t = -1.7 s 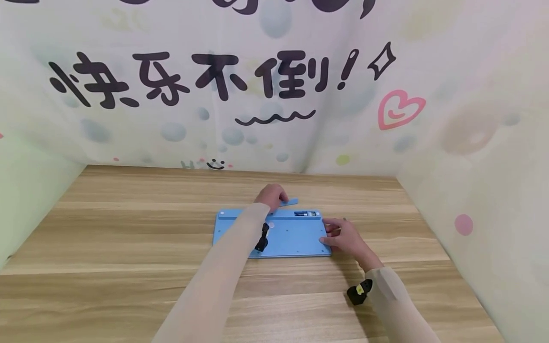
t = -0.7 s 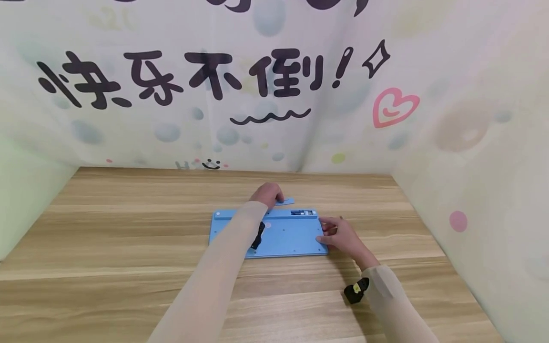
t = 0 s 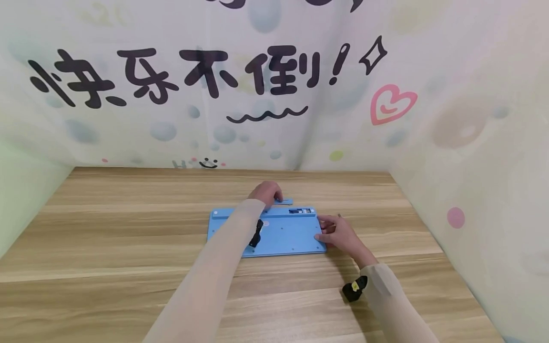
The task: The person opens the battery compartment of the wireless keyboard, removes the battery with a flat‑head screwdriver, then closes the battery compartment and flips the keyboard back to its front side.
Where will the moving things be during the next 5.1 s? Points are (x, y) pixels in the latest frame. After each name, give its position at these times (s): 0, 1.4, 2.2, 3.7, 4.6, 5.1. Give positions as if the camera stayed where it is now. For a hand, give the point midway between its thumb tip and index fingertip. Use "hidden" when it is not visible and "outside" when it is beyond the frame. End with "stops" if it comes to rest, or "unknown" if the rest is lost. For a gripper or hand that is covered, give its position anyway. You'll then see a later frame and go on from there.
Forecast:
left hand: (277, 199) (279, 207) (274, 212) stops
right hand: (315, 226) (315, 226) (315, 226) (348, 217) (346, 233) (345, 235)

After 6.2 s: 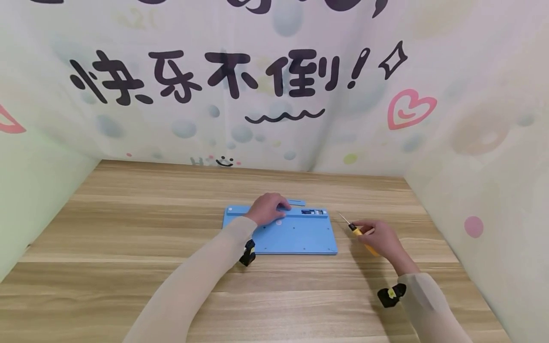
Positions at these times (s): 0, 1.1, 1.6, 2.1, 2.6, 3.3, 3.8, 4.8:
yellow-handled screwdriver: (359, 233) (346, 220) (345, 218) (345, 216) (343, 215) (341, 210) (339, 207) (325, 203)
right hand: (354, 231) (341, 221) (340, 219) (341, 217) (340, 216) (335, 213) (335, 210) (325, 203)

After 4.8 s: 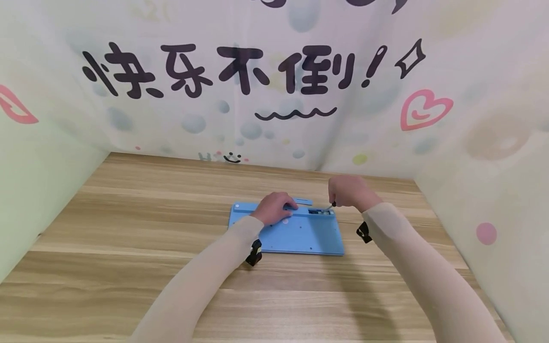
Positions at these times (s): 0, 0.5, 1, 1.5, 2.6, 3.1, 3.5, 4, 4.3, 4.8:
yellow-handled screwdriver: (334, 204) (342, 205) (349, 211) (350, 210) (348, 202) (351, 208) (352, 211) (351, 216) (351, 218) (352, 221)
right hand: (333, 203) (339, 206) (343, 212) (347, 212) (346, 205) (348, 211) (349, 213) (350, 217) (350, 220) (351, 224)

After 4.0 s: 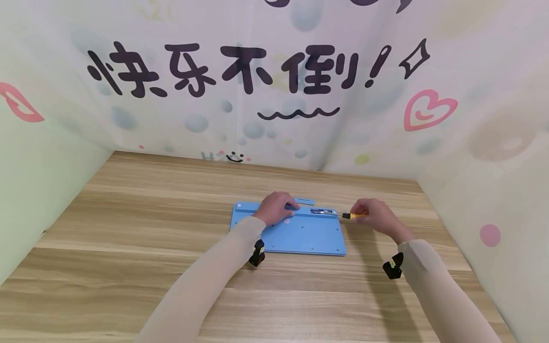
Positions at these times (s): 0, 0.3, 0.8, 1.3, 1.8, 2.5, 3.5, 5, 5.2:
yellow-handled screwdriver: (353, 216) (354, 219) (354, 222) (356, 224) (362, 227) (369, 228) (366, 239) stops
left hand: (296, 210) (296, 210) (296, 210) (300, 211) (315, 213) (319, 214) stops
right hand: (352, 218) (353, 220) (353, 224) (355, 227) (362, 230) (367, 230) (361, 237) (362, 236) (363, 232)

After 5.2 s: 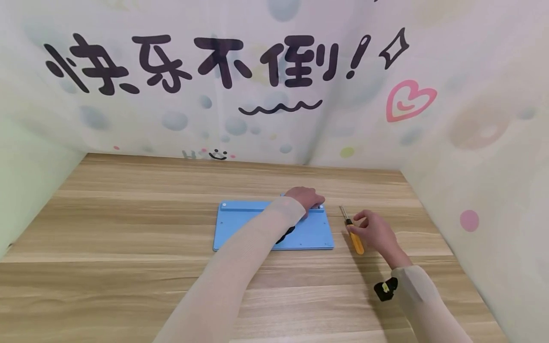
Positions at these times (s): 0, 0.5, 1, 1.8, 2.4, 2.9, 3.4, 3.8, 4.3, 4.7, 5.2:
small dark battery: hidden hidden hidden (311, 206) (309, 205) (309, 205) (313, 203) (308, 199) (294, 194) (277, 194) (266, 194)
left hand: (308, 211) (308, 211) (308, 211) (310, 211) (310, 207) (310, 205) (314, 205) (310, 202) (294, 197) (278, 196) (266, 197)
right hand: (350, 224) (334, 223) (320, 225) stops

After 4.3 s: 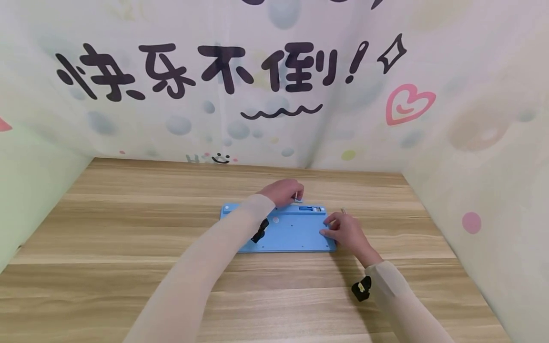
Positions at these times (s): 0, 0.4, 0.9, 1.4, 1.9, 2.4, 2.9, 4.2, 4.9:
small dark battery: (295, 197) (279, 197) (268, 197) (266, 198) (266, 198) (266, 199) (265, 199) hidden hidden
left hand: (296, 200) (280, 199) (268, 200) (267, 199) (267, 200) (267, 200) (265, 198) (266, 209) (266, 209)

